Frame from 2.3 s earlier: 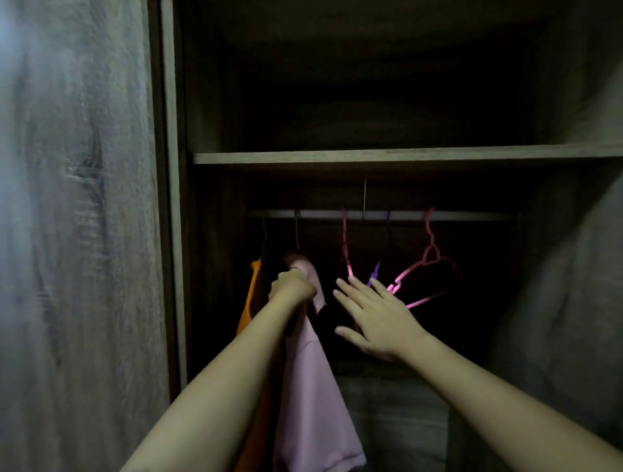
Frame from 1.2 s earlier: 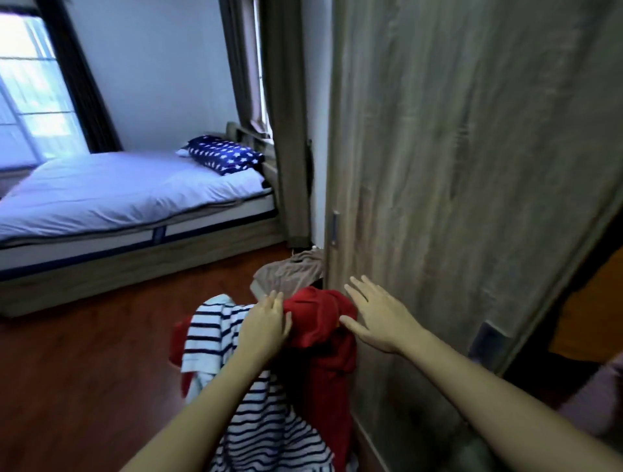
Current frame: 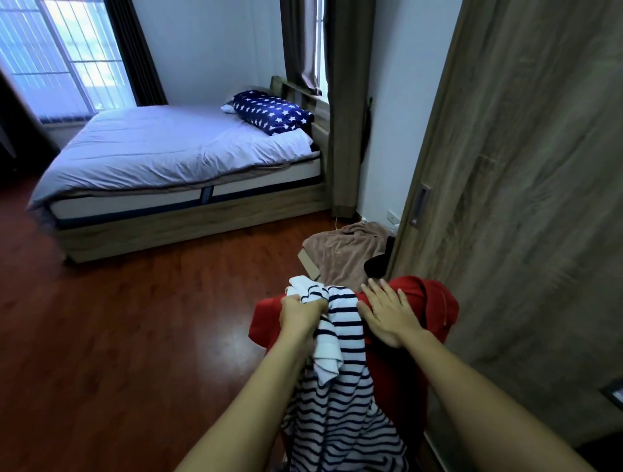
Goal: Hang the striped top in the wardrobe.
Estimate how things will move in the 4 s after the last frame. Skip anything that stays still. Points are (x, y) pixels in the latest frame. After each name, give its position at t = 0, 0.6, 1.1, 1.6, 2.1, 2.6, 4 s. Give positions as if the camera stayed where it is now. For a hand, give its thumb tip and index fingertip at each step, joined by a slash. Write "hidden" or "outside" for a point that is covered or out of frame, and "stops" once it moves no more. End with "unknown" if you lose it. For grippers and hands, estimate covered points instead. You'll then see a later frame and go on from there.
white and navy striped top: (339, 389) (447, 386) outside hidden outside hidden hidden
left hand: (328, 305)/(320, 296) outside/(619, 355) outside unknown
right hand: (359, 296)/(363, 281) (555, 294)/(528, 292) unknown

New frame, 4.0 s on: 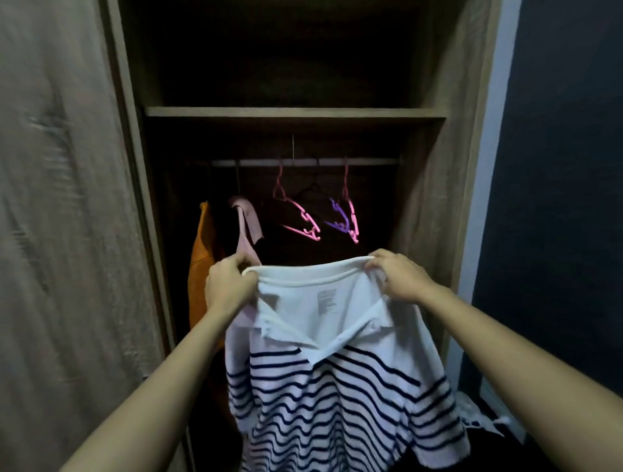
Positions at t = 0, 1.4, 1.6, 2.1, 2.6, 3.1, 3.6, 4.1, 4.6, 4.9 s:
white and navy striped top: (331, 389) (343, 338) (337, 364) (322, 381) (313, 398) (358, 386) (330, 423) (318, 411) (315, 404) (304, 415)
pink plastic hanger: (294, 210) (278, 208) (278, 231) (239, 331) (260, 302) (298, 267) (323, 320) (319, 294) (292, 277) (308, 294)
left hand: (254, 273)/(263, 265) (284, 225)/(281, 219) (260, 251)/(262, 249) (194, 342)/(198, 333) (220, 305)/(225, 298) (288, 403)/(284, 355) (258, 329)/(255, 311) (263, 308)/(247, 281) (234, 288)/(232, 287) (244, 292)/(249, 292)
right hand: (385, 280)/(361, 268) (355, 276)/(340, 262) (349, 285)/(334, 267) (328, 292)/(314, 264) (274, 275)/(287, 263) (322, 246)/(342, 247) (341, 297)/(363, 295) (347, 275)/(355, 282) (372, 268)/(366, 258) (364, 284)/(365, 284)

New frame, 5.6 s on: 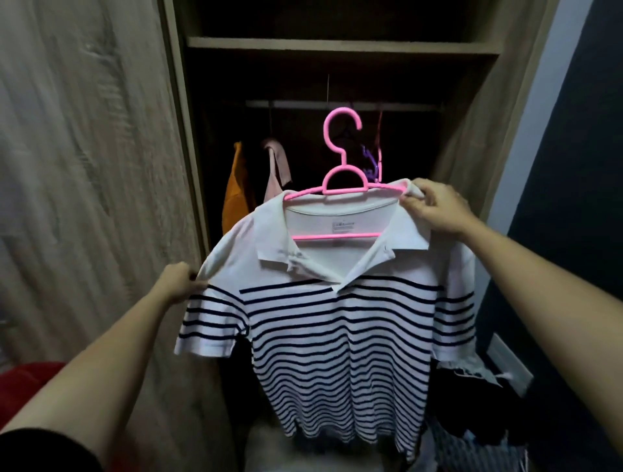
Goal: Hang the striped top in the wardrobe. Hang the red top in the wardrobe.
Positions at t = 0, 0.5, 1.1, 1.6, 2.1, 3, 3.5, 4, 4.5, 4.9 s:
white and navy striped top: (341, 321) (321, 319) (298, 319) (321, 243) (311, 224) (314, 258) stops
pink plastic hanger: (343, 206) (327, 209) (318, 182) (308, 131) (304, 131) (301, 136) stops
red polo with yellow collar trim: (24, 384) (24, 384) (24, 384) (24, 384) (24, 384) (24, 384) (24, 384) outside outside outside
left hand: (200, 285)/(191, 289) (259, 232)/(246, 235) (303, 226)/(291, 228) (326, 181)/(316, 146) (323, 172)/(314, 137) (154, 237)/(133, 210) outside outside outside outside
right hand: (402, 198)/(411, 206) (379, 197)/(378, 196) (297, 189)/(306, 202) (304, 147)/(300, 143) (302, 143)/(301, 145) (177, 173)/(172, 177) outside outside outside (154, 244)/(162, 234)

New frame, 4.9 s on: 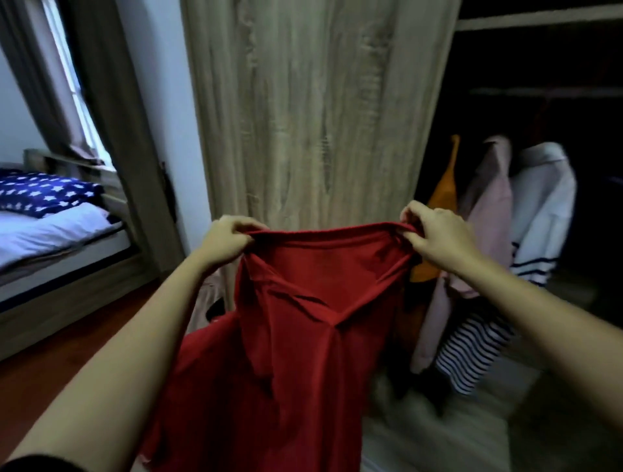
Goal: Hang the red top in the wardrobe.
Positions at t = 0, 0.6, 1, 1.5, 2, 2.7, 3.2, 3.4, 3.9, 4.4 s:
red polo with yellow collar trim: (316, 355) (529, 362) (607, 351) outside outside outside (617, 398) (606, 409) (622, 436) outside
purple plastic hanger: outside outside outside outside outside (604, 178) (477, 265) (491, 278) (525, 307) (533, 288)
left hand: (249, 247)/(271, 236) (401, 226)/(425, 215) (516, 208)/(534, 209) outside outside (569, 194)/(562, 195) (418, 268)/(419, 262) (426, 281)/(428, 272) (482, 307)/(472, 295) (489, 359)/(493, 338)
right hand: (399, 230)/(404, 221) outside/(582, 251) outside outside outside outside outside outside (570, 298)/(539, 268) (567, 273)/(578, 257)

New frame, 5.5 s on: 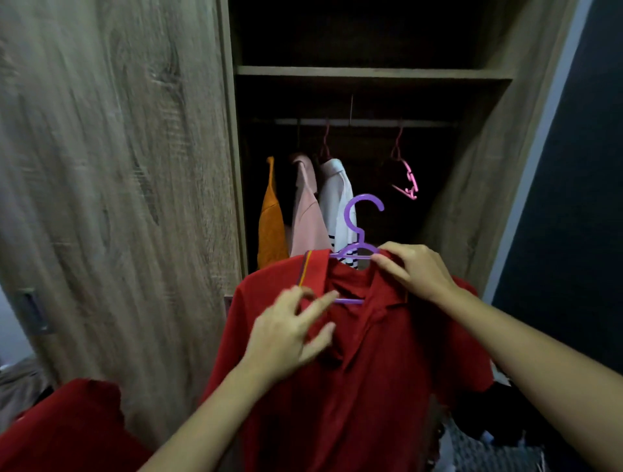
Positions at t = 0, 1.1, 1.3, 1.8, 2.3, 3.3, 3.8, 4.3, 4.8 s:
red polo with yellow collar trim: (350, 380) (349, 376) (343, 372) (323, 365) (324, 359) (336, 366) (352, 366) (415, 302) (399, 234)
purple plastic hanger: (354, 268) (348, 263) (339, 262) (336, 262) (337, 252) (345, 252) (405, 244) (403, 194) (388, 149)
left hand: (322, 314)/(321, 275) (280, 275)/(284, 265) (269, 272)/(263, 275) (268, 271)/(263, 268) (250, 264)/(248, 258) (264, 265)/(256, 271) (357, 287)/(326, 290) (362, 211)/(354, 194) (356, 188)/(344, 164)
right hand: (376, 257)/(374, 252) (402, 251)/(402, 245) (395, 247)/(382, 243) (379, 252)/(375, 252) (376, 236)/(371, 237) (404, 239)/(407, 245) (368, 235)/(374, 239) (407, 207)/(396, 202) (399, 157)/(395, 159)

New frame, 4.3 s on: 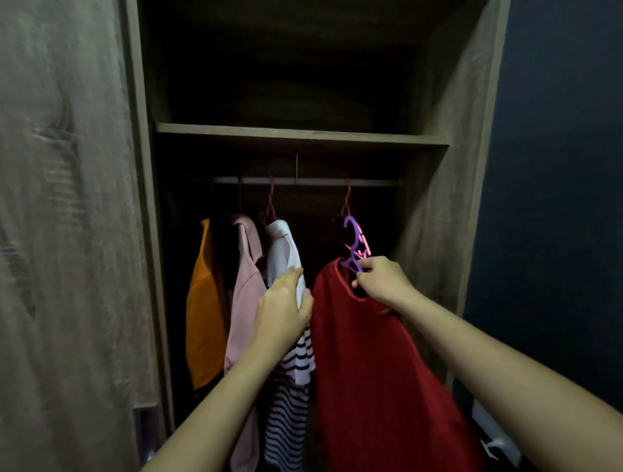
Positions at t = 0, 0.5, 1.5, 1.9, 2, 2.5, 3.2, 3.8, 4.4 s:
red polo with yellow collar trim: (380, 389) (355, 302) (338, 294) (345, 297) stops
purple plastic hanger: (353, 265) (336, 211) (319, 194) (325, 181) hidden hidden hidden hidden hidden
left hand: (307, 287)/(299, 265) (304, 252)/(289, 226) (305, 251)/(298, 225) (281, 300)/(270, 274) (246, 331)/(236, 300) outside unknown
right hand: (360, 278)/(348, 272) (348, 218)/(344, 219) (319, 208)/(320, 202) (283, 229)/(271, 225) (252, 249)/(240, 246) outside outside outside outside

